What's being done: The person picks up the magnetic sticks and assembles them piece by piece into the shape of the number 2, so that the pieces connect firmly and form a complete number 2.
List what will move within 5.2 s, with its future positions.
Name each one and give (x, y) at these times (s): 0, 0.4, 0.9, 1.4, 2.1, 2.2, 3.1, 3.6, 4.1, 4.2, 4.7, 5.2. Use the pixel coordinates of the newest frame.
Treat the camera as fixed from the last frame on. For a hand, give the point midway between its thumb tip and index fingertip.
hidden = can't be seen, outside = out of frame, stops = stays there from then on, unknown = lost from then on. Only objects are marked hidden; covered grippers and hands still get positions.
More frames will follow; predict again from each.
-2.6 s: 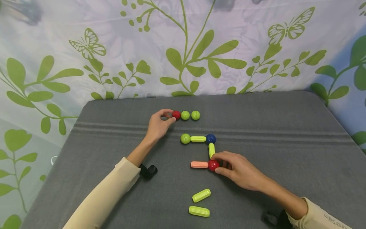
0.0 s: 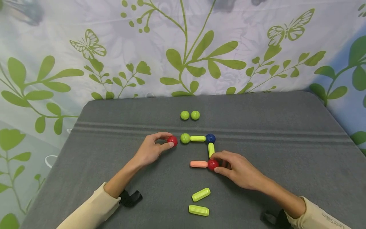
red magnetic ball: (172, 141) (181, 154) (184, 162) stops
lime green magnetic stick: (201, 195) (201, 195) (201, 195) (201, 195) (201, 195) (201, 195) (201, 195) (201, 194) (198, 194) (193, 190) (179, 186) (181, 183)
left hand: (176, 141) (185, 154) (188, 161) (188, 163) (188, 162) (188, 163) (192, 165) (207, 197) (202, 195) (198, 191) (184, 185) (186, 181)

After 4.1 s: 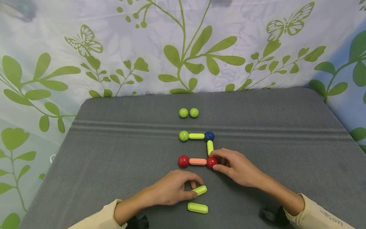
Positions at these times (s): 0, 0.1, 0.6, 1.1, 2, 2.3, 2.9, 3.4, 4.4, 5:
lime green magnetic stick: (198, 191) (192, 188) (178, 184) (180, 181) (182, 176) stops
left hand: (202, 192) (197, 189) (183, 183) (186, 179) (185, 173) (186, 175) (186, 176) (185, 175) (182, 116) (186, 110)

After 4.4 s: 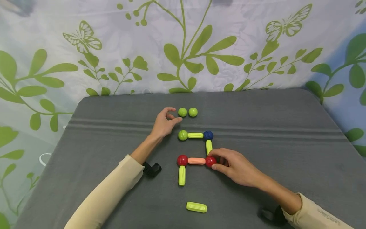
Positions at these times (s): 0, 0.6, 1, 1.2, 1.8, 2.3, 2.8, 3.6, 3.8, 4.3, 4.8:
green magnetic ball: (182, 113) (182, 113) (182, 112) (182, 112) (179, 116) (177, 125) (171, 137) (173, 165) (174, 170) (177, 183) (181, 193)
left hand: (181, 115) (185, 110) (185, 111) (185, 111) (181, 114) (180, 124) (175, 136) (177, 167) (178, 171) (181, 186) (185, 196)

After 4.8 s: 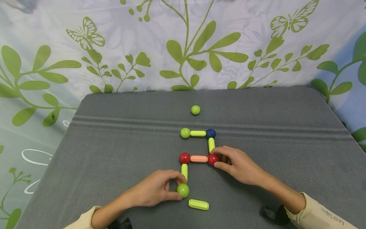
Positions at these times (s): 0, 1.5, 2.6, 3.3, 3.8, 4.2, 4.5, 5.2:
lime green magnetic stick: (198, 205) (198, 205) (198, 205) (198, 205) (198, 205) (199, 204) (199, 204) (203, 189)
right hand: (214, 161) (213, 160) (213, 160) (217, 167) (208, 196) (204, 205) (204, 206) (209, 192)

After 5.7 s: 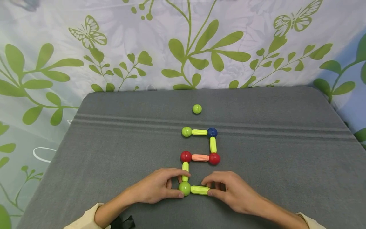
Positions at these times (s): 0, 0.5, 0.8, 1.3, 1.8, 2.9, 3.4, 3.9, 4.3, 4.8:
green magnetic ball: (197, 109) (197, 109) (197, 109) (197, 109) (197, 109) (197, 109) (197, 110) (197, 111) (199, 112) (205, 126)
right hand: (206, 191) (207, 191) (207, 191) (207, 191) (207, 186) (201, 112) (199, 110) (198, 111) (201, 111) (208, 128)

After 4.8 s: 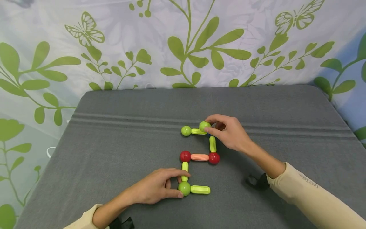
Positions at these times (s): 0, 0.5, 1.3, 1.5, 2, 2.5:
green magnetic ball: (205, 127) (211, 151) (222, 187) (220, 190) (217, 190) hidden
right hand: (207, 128) (215, 153) (224, 188) (222, 191) (219, 192) unknown

